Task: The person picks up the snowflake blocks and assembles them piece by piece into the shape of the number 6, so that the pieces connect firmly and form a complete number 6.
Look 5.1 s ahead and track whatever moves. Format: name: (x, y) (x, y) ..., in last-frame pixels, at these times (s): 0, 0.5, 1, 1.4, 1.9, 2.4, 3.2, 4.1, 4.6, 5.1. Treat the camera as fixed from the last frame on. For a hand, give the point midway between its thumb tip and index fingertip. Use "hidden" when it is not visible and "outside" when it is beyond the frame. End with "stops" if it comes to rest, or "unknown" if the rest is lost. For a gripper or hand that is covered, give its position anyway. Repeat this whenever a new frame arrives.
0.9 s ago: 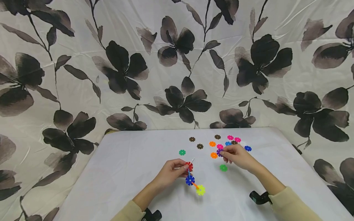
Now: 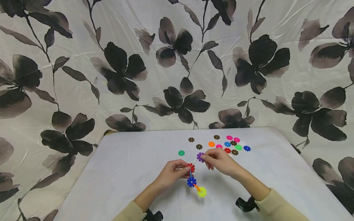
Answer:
multicolored snowflake block chain: (191, 181) (191, 184) (191, 184) (190, 183) (191, 181) (192, 180) (192, 181) (192, 179) (193, 174) (194, 174)
purple snowflake block: (201, 157) (199, 160) (198, 160) (197, 160) (195, 158) (193, 157) (193, 158) (192, 157) (193, 153) (194, 153)
dark blue snowflake block: (247, 148) (247, 148) (247, 148) (247, 148) (247, 148) (247, 148) (247, 148) (237, 149) (217, 154) (203, 152)
right hand: (196, 159) (196, 163) (194, 164) (197, 162) (215, 158) (231, 152) (241, 148) (232, 150) (212, 155) (199, 154)

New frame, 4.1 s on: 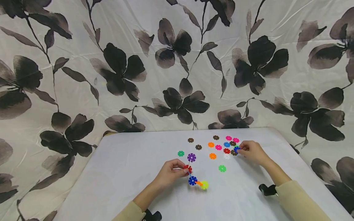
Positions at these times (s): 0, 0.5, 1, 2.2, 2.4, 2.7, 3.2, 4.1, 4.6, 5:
dark blue snowflake block: (237, 149) (216, 154) (202, 152) (196, 154) (195, 156) (195, 156) stops
left hand: (182, 169) (183, 165) (184, 165) (184, 158) (185, 157) (186, 159) (185, 159) stops
right hand: (232, 150) (212, 156) (198, 154) (192, 156) (191, 156) (193, 157) (192, 157) (189, 159) (196, 159) (220, 150)

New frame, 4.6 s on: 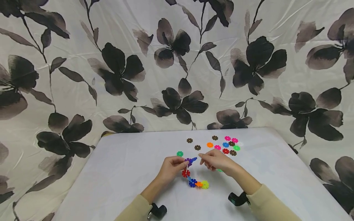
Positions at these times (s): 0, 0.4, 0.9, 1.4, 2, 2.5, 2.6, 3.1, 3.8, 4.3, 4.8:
white snowflake block: (240, 144) (241, 144) (241, 144) (242, 144) (237, 149) (230, 153) (227, 152) (211, 154) (198, 154) stops
right hand: (195, 159) (219, 150) (234, 144) (236, 143) (233, 149) (226, 154) (224, 153) (207, 157) (194, 156) (193, 156) (191, 156)

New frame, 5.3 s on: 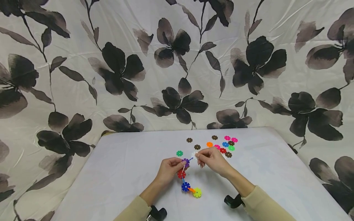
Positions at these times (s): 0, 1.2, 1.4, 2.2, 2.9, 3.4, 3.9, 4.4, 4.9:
multicolored snowflake block chain: (184, 181) (183, 181) (183, 181) (187, 184) (185, 185) (184, 186) (184, 186) (185, 187) (190, 185)
purple snowflake block: (186, 163) (186, 162) (186, 162) (185, 165) (179, 170) (177, 171) (176, 171) (177, 172) (182, 172)
dark blue snowflake block: (191, 159) (191, 159) (191, 159) (189, 161) (182, 163) (179, 163) (178, 163) (179, 163) (183, 164)
white snowflake block: (194, 155) (196, 157) (195, 156) (191, 156) (184, 158) (181, 159) (181, 160) (181, 159) (184, 159)
brown snowflake block: (228, 155) (228, 155) (228, 155) (228, 155) (228, 155) (228, 155) (226, 155) (226, 152) (200, 154)
left hand: (181, 161) (181, 161) (181, 161) (182, 164) (177, 163) (175, 164) (174, 164) (174, 165) (179, 164)
right hand: (190, 157) (191, 159) (190, 159) (187, 157) (206, 151) (223, 152) (223, 154) (222, 152) (198, 155)

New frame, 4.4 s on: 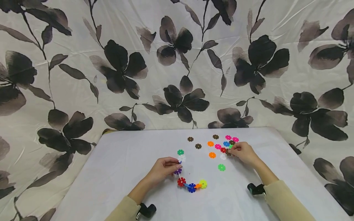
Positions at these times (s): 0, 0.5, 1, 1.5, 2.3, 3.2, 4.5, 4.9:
multicolored snowflake block chain: (186, 185) (192, 184) stops
dark blue snowflake block: (180, 162) (184, 163) (185, 163) (186, 165) (185, 167) (182, 168) stops
brown snowflake block: (228, 151) (203, 154) (193, 155) (193, 155) (192, 159) (188, 159) stops
right hand: (223, 151) (199, 154) (190, 154) (190, 155) (187, 158) (192, 160) (218, 156) (218, 157)

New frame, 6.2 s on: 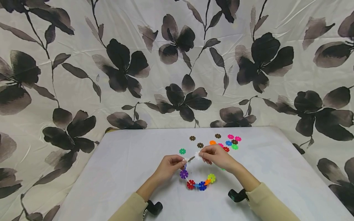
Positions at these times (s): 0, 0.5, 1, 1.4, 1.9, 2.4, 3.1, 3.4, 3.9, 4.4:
multicolored snowflake block chain: (195, 185) (194, 188) (192, 188) (192, 189) (193, 190) stops
purple snowflake block: (184, 174) (184, 175) (183, 174) (184, 175) (183, 175) (182, 178) (180, 181) stops
dark blue snowflake block: (185, 168) (185, 169) (184, 168) (185, 168) (184, 169) (183, 171) (180, 174) stops
brown snowflake block: (191, 158) (192, 160) (191, 158) (192, 159) (192, 161) (189, 162) (185, 163) stops
white snowflake block: (198, 155) (198, 156) (198, 155) (197, 156) (197, 158) (192, 158) (188, 160) stops
right hand: (194, 155) (193, 155) (193, 154) (192, 155) (191, 156) (186, 158) (208, 147) (219, 148) (220, 148) (220, 152)

